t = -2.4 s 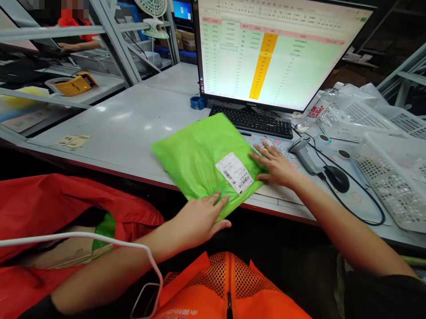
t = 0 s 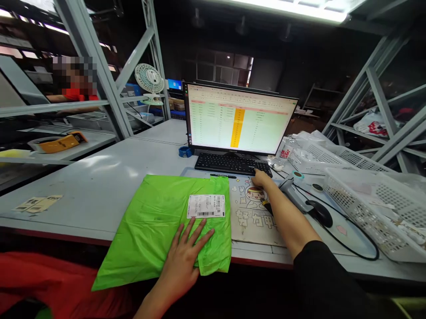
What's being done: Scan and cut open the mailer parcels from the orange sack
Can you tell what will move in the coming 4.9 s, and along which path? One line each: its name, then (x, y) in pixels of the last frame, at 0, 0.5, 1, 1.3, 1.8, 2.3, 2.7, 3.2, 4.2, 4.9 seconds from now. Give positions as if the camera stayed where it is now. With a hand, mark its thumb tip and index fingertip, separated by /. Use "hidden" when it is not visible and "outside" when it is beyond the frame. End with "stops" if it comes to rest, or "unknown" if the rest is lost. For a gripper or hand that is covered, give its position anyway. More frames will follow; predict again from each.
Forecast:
green plastic mailer: (170, 228) (165, 223) (193, 194) (206, 201) (210, 200) (193, 192) (194, 193) (191, 204) (198, 212) (206, 199)
black and yellow utility knife: (268, 206) (284, 221) (286, 156) (273, 153) (233, 179) (293, 176) (293, 193) (290, 235) stops
left hand: (189, 260)/(213, 229) (182, 239)/(194, 217) (209, 160)/(208, 159) (191, 180)/(184, 173) (177, 162)/(179, 158) (158, 165)/(155, 161) (189, 163)/(188, 158) (193, 179)/(194, 179) (204, 196)/(203, 198) (187, 178)/(188, 171)
right hand: (253, 179)/(255, 170) (261, 200)/(262, 186) (269, 169)/(268, 162) (257, 164)/(267, 166) (220, 189)/(239, 187) (288, 178)/(296, 182) (260, 200)/(261, 191) (206, 188)/(199, 181) (217, 202)/(209, 205) (220, 217)/(214, 219)

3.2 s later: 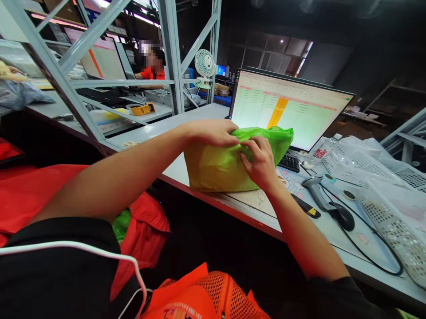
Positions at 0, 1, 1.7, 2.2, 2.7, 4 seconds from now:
green plastic mailer: (230, 161) (235, 166) (241, 160) (255, 172) (233, 165) (242, 184)
cream and white pouch: hidden hidden hidden hidden (214, 170) (222, 190)
left hand: (236, 143)/(235, 145) (242, 155)/(240, 157) (231, 143)/(231, 139) (215, 169)/(216, 170) (200, 135)/(200, 131) (229, 191)/(233, 185)
right hand: (242, 153)/(238, 147) (250, 163)/(243, 164) (250, 173)/(245, 174) (239, 188)/(228, 183) (232, 198)/(228, 197) unknown

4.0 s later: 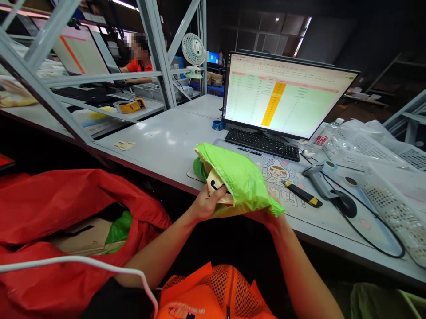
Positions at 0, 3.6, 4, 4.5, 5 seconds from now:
grey barcode scanner: (319, 181) (319, 181) (319, 181) (313, 173) (285, 167)
cream and white pouch: (218, 188) (247, 189) stops
left hand: (226, 188)/(230, 181) (230, 197)/(241, 186) (264, 209)/(261, 193) (265, 206)/(263, 187) (265, 206)/(263, 187)

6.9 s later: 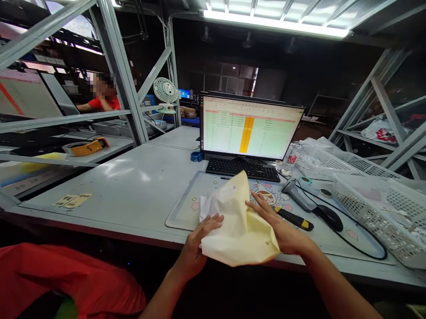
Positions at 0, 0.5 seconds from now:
cream and white pouch: (238, 223) outside
left hand: (215, 240)/(222, 225) (203, 252)/(223, 257)
right hand: (257, 231)/(247, 204) (318, 312)/outside

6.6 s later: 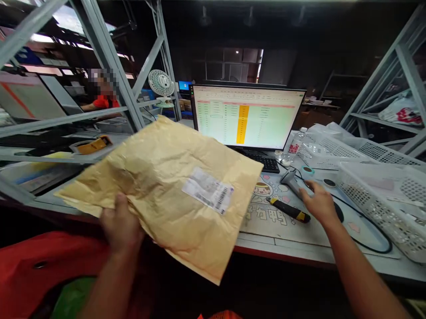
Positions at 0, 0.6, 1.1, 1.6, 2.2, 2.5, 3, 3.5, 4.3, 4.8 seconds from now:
grey barcode scanner: (293, 184) (292, 176) (274, 197) (291, 182) (298, 188) stops
black and yellow utility knife: (288, 209) (288, 209) (288, 209) (288, 209) (287, 209) (287, 209) (286, 209) (314, 191) (287, 285) (313, 233)
wrinkled tan padded mailer: (173, 191) (206, 213) (202, 210) (200, 216) (200, 211) (201, 214) (198, 175) (204, 238) (219, 305) (207, 310)
left hand: (127, 193)/(125, 181) (218, 273)/(221, 270) (257, 270)/(257, 229) (235, 265)/(242, 230) (201, 240)/(210, 212) (199, 239)/(210, 211) (162, 198)/(163, 182) (164, 187)/(177, 196) (200, 273)/(190, 273) (191, 289)/(181, 293)
right hand: (299, 187)/(302, 182) (291, 186)/(296, 181) (284, 213)/(286, 210) (291, 189)/(297, 185) (262, 173)/(265, 164) (259, 171)/(260, 165) (273, 191)/(272, 180) (310, 188)/(299, 184) (278, 283)/(280, 262) (304, 233)/(316, 230)

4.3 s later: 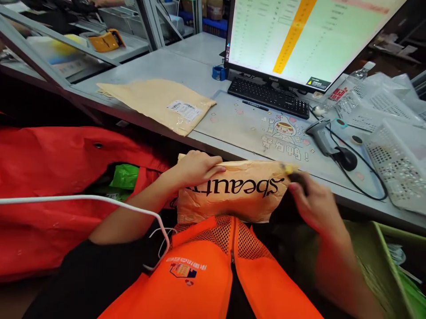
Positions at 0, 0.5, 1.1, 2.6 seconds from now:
black and yellow utility knife: (298, 179) (327, 161) (305, 155) (305, 155)
wrinkled tan padded mailer: (232, 191) (226, 188) (220, 184) (211, 184)
left hand: (223, 166)/(213, 168) (218, 171)/(208, 174) (230, 162)/(223, 167) (209, 155)/(203, 157)
right hand: (287, 180)/(288, 175) (317, 163)/(325, 166) (249, 168)/(245, 160) (185, 190)/(196, 192)

